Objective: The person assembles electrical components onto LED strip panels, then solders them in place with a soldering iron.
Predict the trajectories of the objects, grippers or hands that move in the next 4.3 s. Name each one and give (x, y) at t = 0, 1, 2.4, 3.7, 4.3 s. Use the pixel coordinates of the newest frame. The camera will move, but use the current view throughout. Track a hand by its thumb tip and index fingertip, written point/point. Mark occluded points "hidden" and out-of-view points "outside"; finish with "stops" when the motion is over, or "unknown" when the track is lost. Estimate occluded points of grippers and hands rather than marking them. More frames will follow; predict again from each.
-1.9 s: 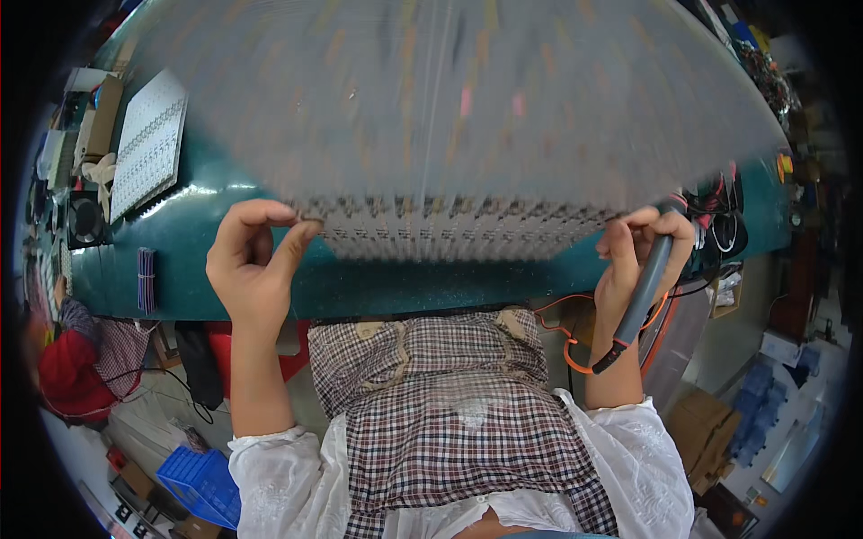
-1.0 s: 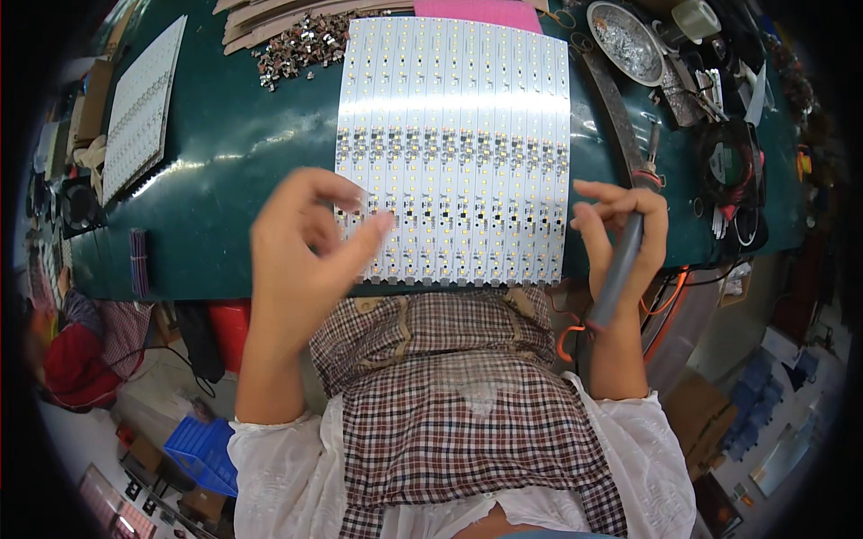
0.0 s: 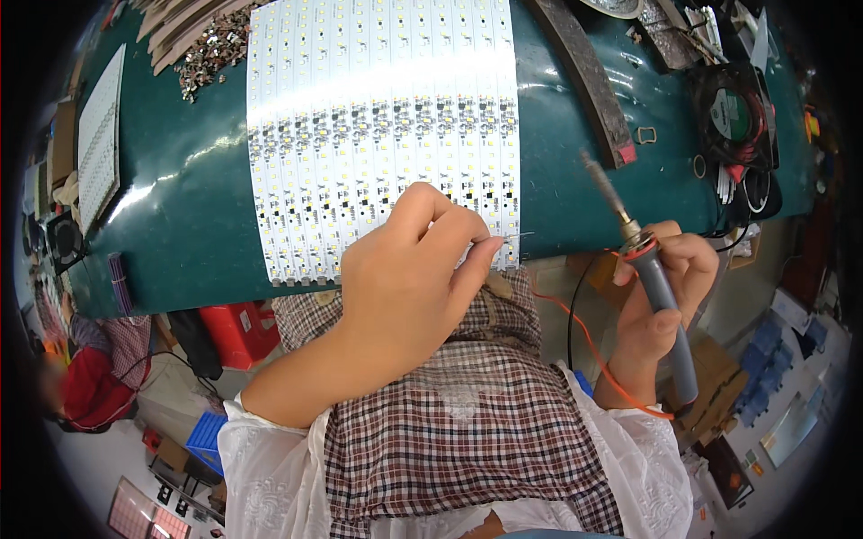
gray soldering iron: (651, 276) (615, 275) (609, 281) (605, 281) (585, 280)
thin solder wire: (512, 236) (504, 213) (488, 212) (490, 211) (470, 208)
left hand: (476, 244)/(475, 241) (476, 232)/(481, 224) (464, 233)/(467, 228) (466, 228)/(468, 228) (454, 219)/(455, 218)
right hand: (678, 332)/(665, 220) (602, 261)/(618, 260) (593, 267)/(610, 264) (585, 267)/(603, 263) (560, 269)/(580, 258)

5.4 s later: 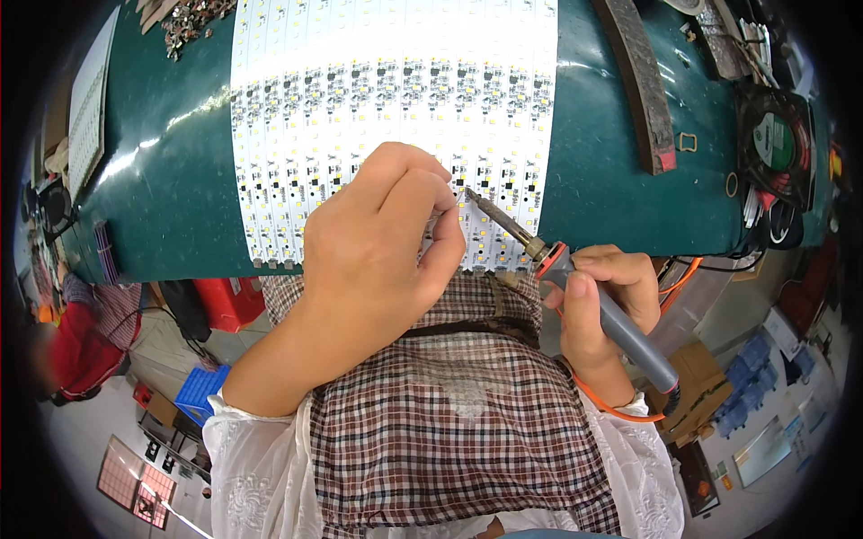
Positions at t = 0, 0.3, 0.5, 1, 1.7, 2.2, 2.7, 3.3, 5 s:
gray soldering iron: (583, 288) (580, 289) (580, 291) (587, 292) (563, 290) (572, 290) (546, 285) (547, 287) (528, 283)
thin solder wire: (457, 197) (460, 197) (461, 197) (442, 198) (439, 196) (426, 195) (417, 194) (420, 192) (369, 200)
left hand: (438, 212)/(442, 209) (438, 210)/(443, 206) (439, 208)/(443, 204) (419, 210)/(422, 206) (421, 208)/(417, 206) (406, 210)/(402, 204) (400, 210)/(392, 202) (396, 204)/(400, 201) (350, 217)/(344, 214)
right hand: (555, 277)/(582, 264) (555, 279)/(584, 266) (558, 280)/(584, 269) (564, 281)/(592, 267) (535, 282)/(566, 266) (546, 283)/(576, 268) (518, 279)/(547, 261) (523, 281)/(552, 263) (508, 282)/(537, 258)

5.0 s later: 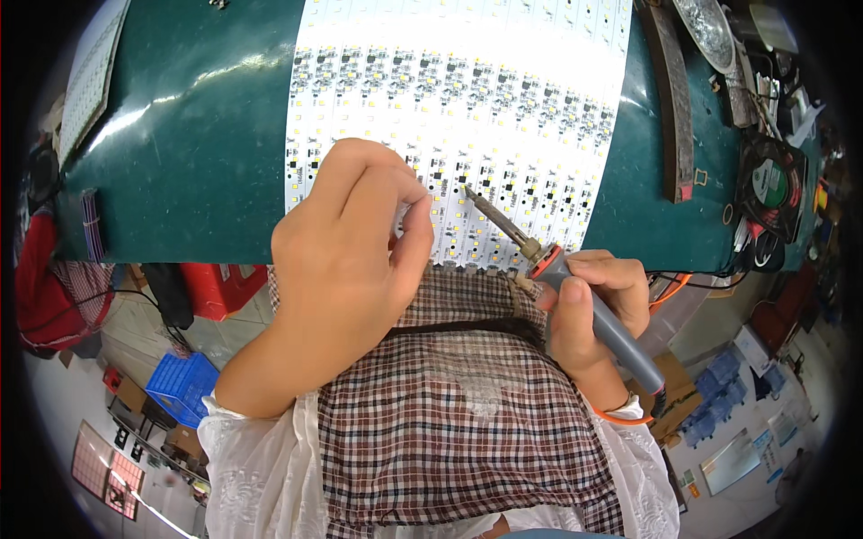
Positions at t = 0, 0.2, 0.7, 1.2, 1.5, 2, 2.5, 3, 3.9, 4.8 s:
gray soldering iron: (573, 288) (561, 287) (560, 287) (559, 287) (555, 287) (545, 281) (546, 285) (551, 284) (530, 279) (529, 282)
thin solder wire: (434, 195) (438, 190) (440, 191) (438, 196) (413, 187) (419, 185) (420, 187) (393, 187) (396, 183) (377, 189)
left hand: (407, 210)/(410, 207) (413, 199)/(414, 198) (424, 204)/(417, 200) (412, 204)/(418, 202) (392, 199)/(387, 197) (405, 197)/(394, 196) (403, 203)/(394, 202) (370, 195)/(369, 193) (383, 198)/(369, 196) (362, 199)/(355, 192)
right hand: (556, 286)/(582, 267) (535, 283)/(563, 262) (536, 283)/(564, 264) (538, 282)/(565, 266) (536, 287)/(566, 268) (520, 282)/(549, 258) (524, 281)/(550, 259) (534, 282)/(560, 261) (503, 278)/(533, 254) (512, 283)/(540, 259)

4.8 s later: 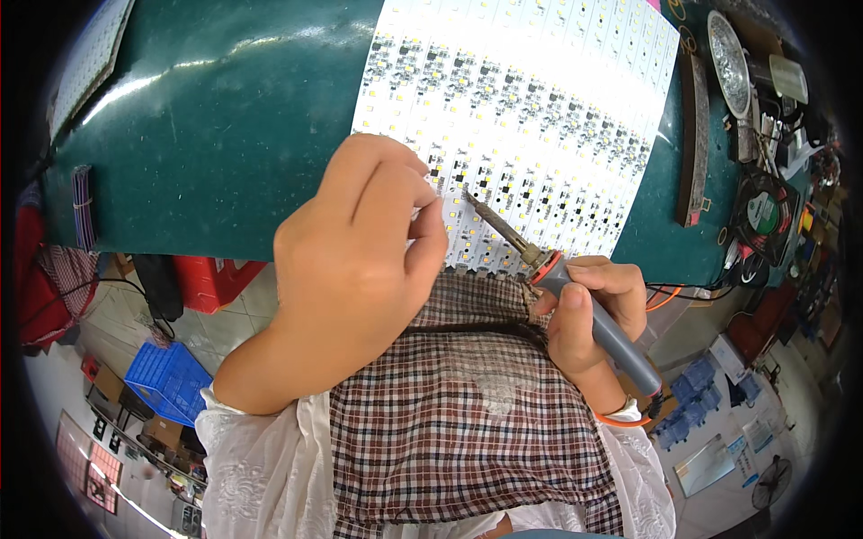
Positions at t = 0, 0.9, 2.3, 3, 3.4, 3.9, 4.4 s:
gray soldering iron: (570, 292) (557, 287) (541, 279) (543, 284) (548, 284) (527, 276) (528, 278)
thin solder wire: (444, 195) (437, 187) (416, 183) (418, 185) (392, 183) stops
left hand: (421, 203)/(424, 196) (418, 202)/(412, 197) (391, 192)/(393, 189) (393, 198)/(397, 188) (366, 193)/(367, 188) (367, 190)/(366, 186) (374, 194)/(364, 193)
right hand: (556, 292)/(581, 272) (535, 287)/(564, 264) (520, 287)/(551, 258) (526, 289)/(553, 265) (533, 287)/(559, 262) (506, 281)/(535, 253) (508, 285)/(536, 256)

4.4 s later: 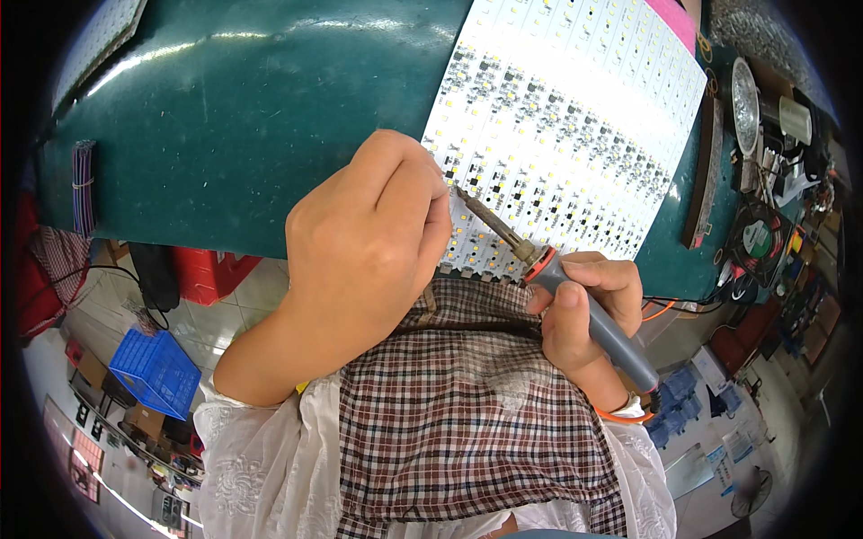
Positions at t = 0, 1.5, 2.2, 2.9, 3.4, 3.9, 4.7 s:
white LED strip panel with pink back: (565, 115) (565, 115) (565, 115) (565, 115) (565, 115) (565, 115) (603, 121)
gray soldering iron: (565, 290) (551, 281) (550, 284) (552, 284) (553, 282) (616, 274) (703, 285)
thin solder wire: (450, 190) (428, 182) (428, 189) (424, 188) (427, 185) (406, 144) (382, 176)
left hand: (428, 201)/(426, 201) (400, 191)/(405, 187) (408, 199)/(411, 189) (395, 194)/(397, 194) (398, 192)/(403, 190) (386, 163)/(369, 144) (414, 232)/(398, 200)
right hand: (547, 295)/(573, 271) (534, 288)/(560, 261) (534, 291)/(560, 265) (539, 292)/(565, 265) (539, 292)/(566, 264) (632, 297)/(636, 254) (705, 256)/(710, 244)

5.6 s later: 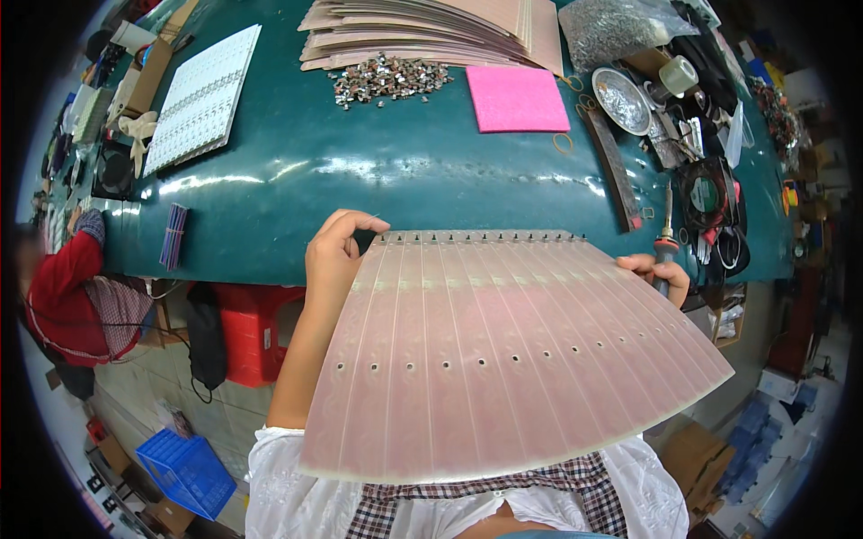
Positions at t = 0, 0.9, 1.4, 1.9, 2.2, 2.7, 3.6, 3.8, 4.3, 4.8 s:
white LED strip panel with pink back: (499, 330) (491, 344) (517, 174) (233, 63) (181, 90) (196, 90) stops
gray soldering iron: (665, 256) (660, 260) (666, 262) (671, 227) (700, 253) (682, 221) (658, 218) hidden hidden hidden
thin solder wire: hidden hidden hidden (192, 225) (164, 226) (158, 253) hidden hidden hidden hidden
pink-backed LED strip panel: (452, 8) (452, 8) (452, 8) (452, 8) (452, 8) (452, 8) outside outside outside (466, 82)
left hand: (386, 245)/(378, 230) (379, 244)/(386, 229) (378, 234)/(375, 229) (155, 169)/(159, 176) (129, 164)/(129, 170) (131, 174)/(128, 192) outside/(310, 1) outside/(318, 5) outside/(318, 5) (328, 96)/(331, 99)
right hand: (630, 306)/(657, 265) (620, 304)/(648, 269) (637, 235)/(657, 222) (659, 217)/(664, 201) (704, 238)/(696, 213) (660, 218)/(685, 206) (611, 107)/(604, 88) (535, 28)/(533, 35) (512, 1)/(516, 13) (611, 125)/(596, 108)

